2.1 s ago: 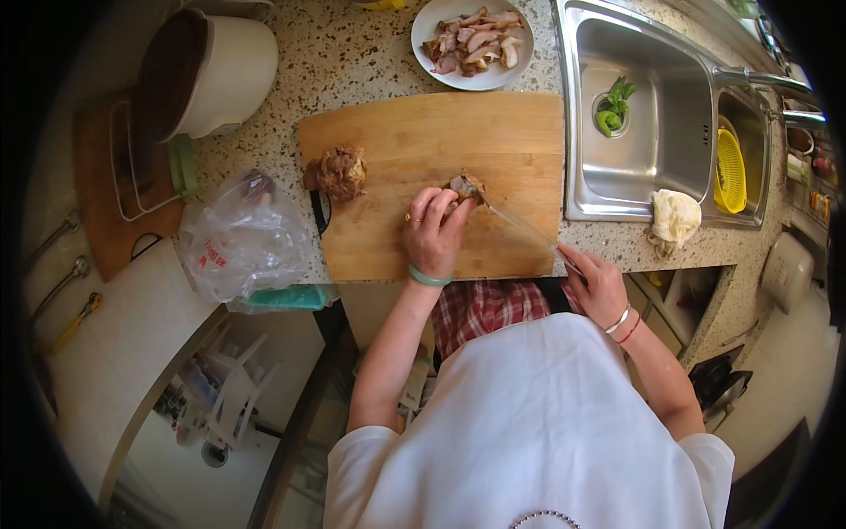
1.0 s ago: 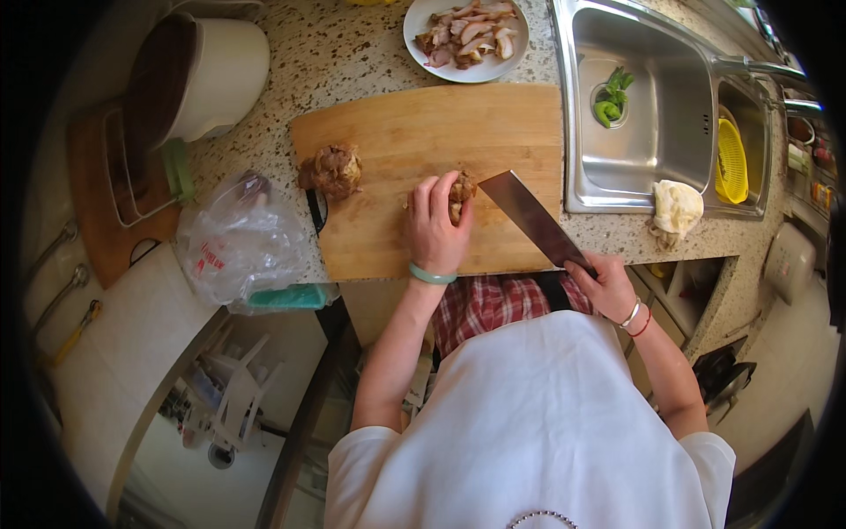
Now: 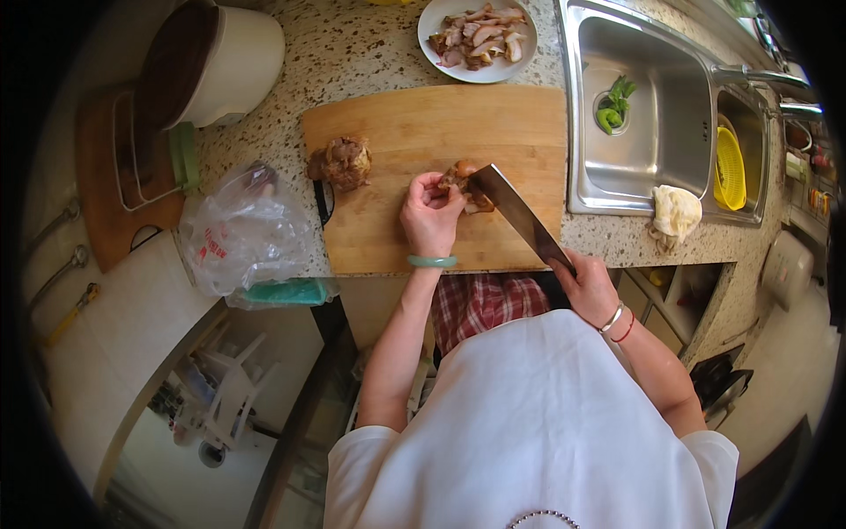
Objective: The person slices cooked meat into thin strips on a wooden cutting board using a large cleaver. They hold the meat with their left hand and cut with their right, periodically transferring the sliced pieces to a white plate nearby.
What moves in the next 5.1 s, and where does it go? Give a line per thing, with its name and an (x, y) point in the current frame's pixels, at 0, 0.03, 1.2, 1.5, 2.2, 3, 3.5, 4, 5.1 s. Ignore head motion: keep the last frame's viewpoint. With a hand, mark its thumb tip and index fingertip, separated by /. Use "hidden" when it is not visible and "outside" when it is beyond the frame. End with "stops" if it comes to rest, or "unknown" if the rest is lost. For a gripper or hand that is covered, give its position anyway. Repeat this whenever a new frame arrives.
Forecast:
large steel cleaver: (517, 212) (517, 212) (438, 132) (455, 125) (493, 120) (515, 193) (482, 167) (527, 123) (543, 147)
smaller chunk of cooked meat with skin: (463, 185) (463, 185) (468, 182) (474, 188) (488, 177) (506, 166) (500, 161) (502, 169) (492, 144)
left hand: (455, 185)/(441, 176) (456, 184)/(441, 176) (469, 184)/(456, 181) (460, 191)/(448, 186) (495, 189)/(475, 172) (511, 187)/(487, 169) (507, 182)/(485, 172) (497, 182)/(484, 164) (486, 164)/(478, 147)
right hand: (556, 266)/(556, 260) (557, 266)/(556, 259) (484, 182)/(491, 183) (494, 181)/(499, 184) (525, 184)/(527, 184) (561, 238)/(557, 211) (535, 213)/(532, 188) (546, 181)/(547, 199) (562, 215)/(557, 219)

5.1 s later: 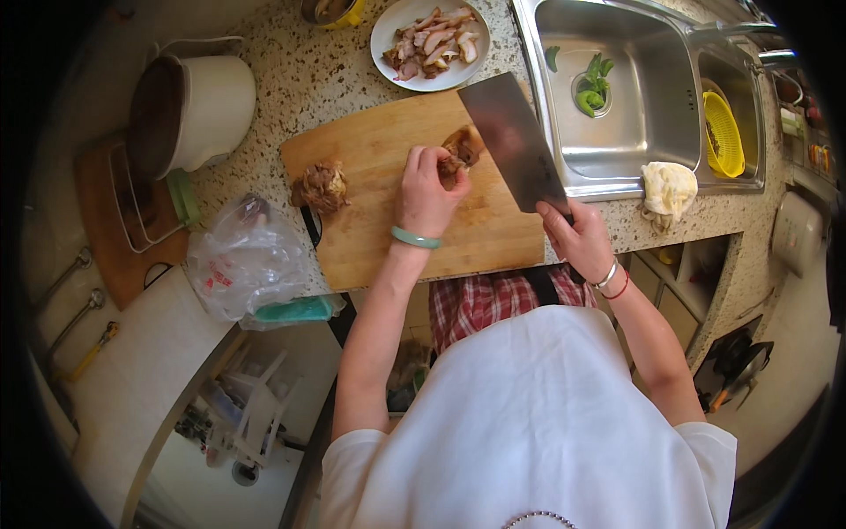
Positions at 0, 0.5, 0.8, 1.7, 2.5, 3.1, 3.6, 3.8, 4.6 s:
large steel cleaver: (513, 143) (495, 162) (484, 188) (478, 201) (469, 229) (486, 170) (500, 195) (499, 202) (492, 203)
smaller chunk of cooked meat with skin: (460, 148) (433, 153) (426, 153) (425, 151) (451, 115) stops
small pale round bone piece: hidden hidden hidden (433, 227) (432, 237) stops
left hand: (459, 168)/(448, 153) (442, 195)/(429, 177) (440, 200)/(426, 187) (447, 232)/(440, 230) (448, 234)/(440, 239) (443, 242)/(435, 244) (436, 213)/(436, 198) (441, 237)/(431, 223) (447, 212)/(430, 188)
right hand: (541, 209)/(537, 214) (534, 219)/(532, 216) (529, 233)/(530, 228) (524, 244)/(526, 239) (516, 262)/(524, 261) (523, 223)/(532, 238) (544, 239)/(547, 236) (544, 242)/(546, 238) (536, 245)/(540, 241)

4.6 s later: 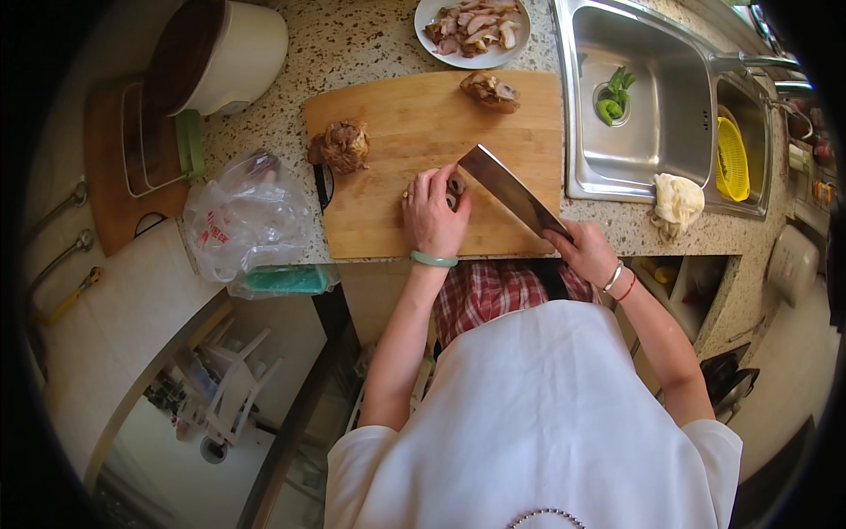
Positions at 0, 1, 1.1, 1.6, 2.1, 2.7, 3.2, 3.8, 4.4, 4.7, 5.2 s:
large steel cleaver: (509, 189) (563, 125) (566, 125) (550, 151) (519, 152) (508, 144) (470, 113) (529, 116) (511, 139) (494, 151) (477, 136)
smaller chunk of cooked meat with skin: (489, 91) (480, 94) (485, 92) (485, 138) (475, 152) (471, 155) (470, 157) (480, 159) (474, 158) stops
left hand: (464, 192)/(451, 166) (477, 107)/(458, 84) (490, 93)/(471, 67) (477, 152)/(459, 133) (480, 160)/(459, 159) (472, 169)/(459, 160) (473, 170)/(460, 160) (464, 151)/(492, 128) (461, 167)/(451, 150) (463, 170)/(453, 156) (459, 172)/(449, 165)
right hand: (549, 236)/(552, 233) (582, 188)/(581, 189) (589, 184)/(589, 184) (572, 206)/(575, 224) (542, 206)/(549, 226) (532, 199)/(544, 225) (503, 163)/(505, 170) (554, 178)/(549, 188) (532, 202)/(529, 213) (528, 205)/(531, 208) (512, 192)/(520, 197)

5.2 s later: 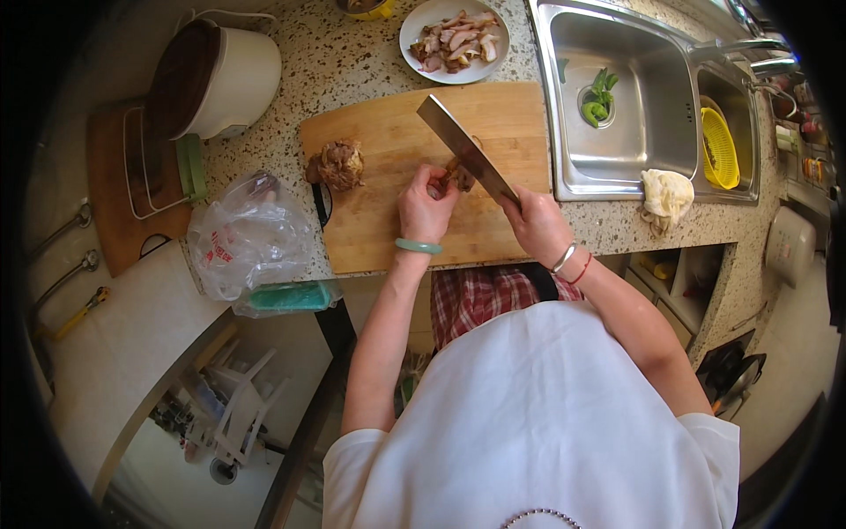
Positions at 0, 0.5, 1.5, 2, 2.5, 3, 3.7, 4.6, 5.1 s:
large steel cleaver: (465, 148) (473, 153) (470, 136) (457, 119) (464, 143) (459, 139) (445, 124) (460, 194) (461, 197)
small pale round bone piece: (441, 222) (441, 222) (441, 222) (441, 222) (441, 222) (441, 222) (441, 222) (436, 218) (424, 221)
small dark bone scrap: hidden hidden hidden hidden hidden hidden (411, 196) (422, 223) (424, 210)
left hand: (451, 184)/(441, 178) (471, 181)/(461, 172) (459, 182)/(454, 177) (456, 183)/(451, 174) (458, 188)/(454, 178) (444, 187)/(439, 176) (423, 188)/(412, 183) (437, 217)/(425, 211) (422, 218)/(424, 209)
right hand: (501, 199)/(510, 204) (514, 202)/(524, 207) (497, 186)/(496, 183) (480, 170)/(484, 179) (490, 191)/(490, 191) (483, 189)/(490, 200) (470, 173)/(470, 174) (509, 226)/(519, 223) (506, 234)/(508, 229)

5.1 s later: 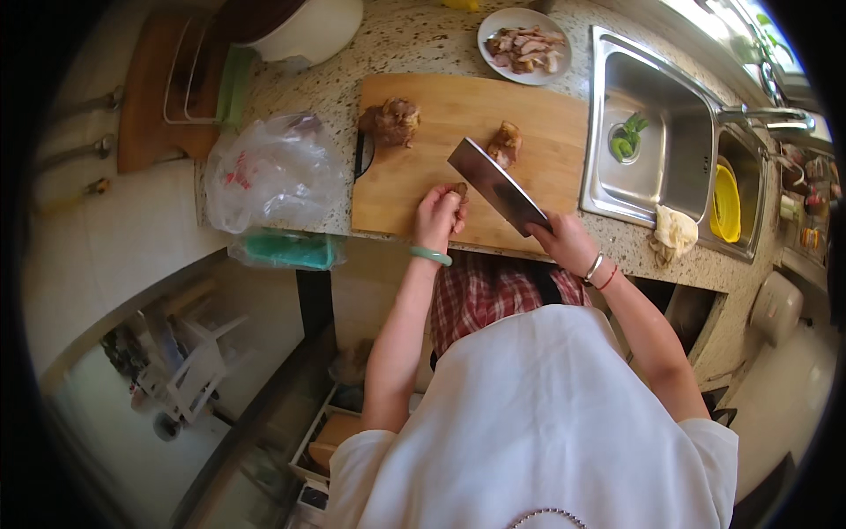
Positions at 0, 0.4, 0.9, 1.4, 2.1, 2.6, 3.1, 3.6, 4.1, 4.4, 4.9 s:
large steel cleaver: (497, 185) (417, 196) (461, 172) (579, 179) (540, 174) (543, 162) (519, 180) (510, 172) (496, 135) (512, 163) (505, 150)
smaller chunk of cooked meat with skin: (504, 144) (504, 144) (504, 144) (513, 139) (506, 146) (513, 154) (511, 161) (504, 163) stops
small pale round bone piece: (457, 197) (331, 262) hidden hidden hidden hidden hidden hidden hidden hidden hidden
small dark bone scrap: (457, 190) (326, 252) hidden hidden hidden hidden hidden hidden hidden hidden hidden
left hand: (454, 196)/(456, 189) (319, 247)/(318, 241) (326, 227)/(338, 222) (508, 168)/(518, 149) (496, 167)/(502, 147) (503, 174)/(512, 159) (508, 168)/(515, 154) (504, 168)/(510, 152) (507, 169)/(503, 164) stops
right hand: (531, 228)/(533, 226) (465, 235)/(470, 226) (493, 224)/(497, 221) (573, 232)/(570, 238) (560, 227)/(564, 232) (566, 224)/(569, 194) (548, 240)/(553, 212) (544, 231)/(547, 211) (532, 193)/(534, 187) (544, 218)/(546, 212) (541, 205)/(542, 198)

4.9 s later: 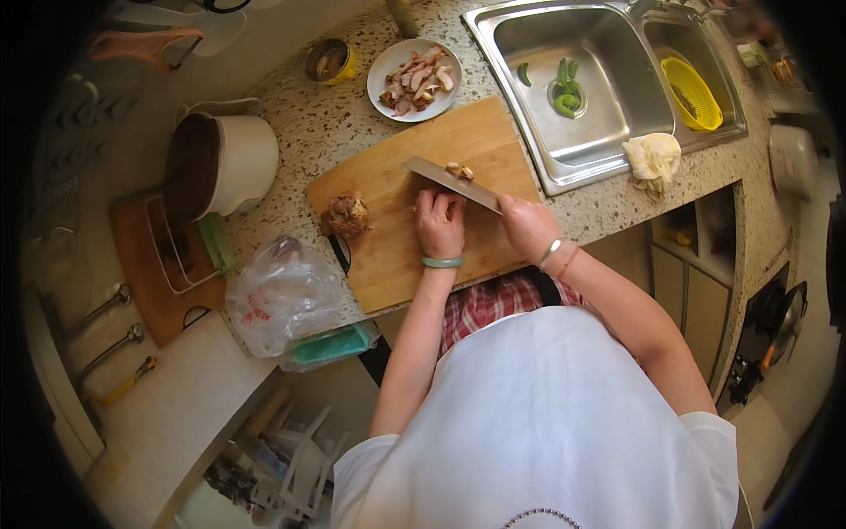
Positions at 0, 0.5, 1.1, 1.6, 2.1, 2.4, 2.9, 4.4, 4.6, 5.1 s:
large steel cleaver: (452, 183) (472, 204) (433, 181) (455, 188) (454, 178) (473, 204) (442, 187) (461, 202) (475, 207) (454, 196)
right hand: (509, 212)/(507, 206) (526, 237)/(525, 226) (493, 212)/(494, 207) (511, 214)/(511, 210) (511, 210)/(510, 203) (525, 237)/(525, 229) (500, 217)/(502, 213) (518, 230)/(519, 223) (529, 242)/(526, 232) (510, 230)/(512, 226)

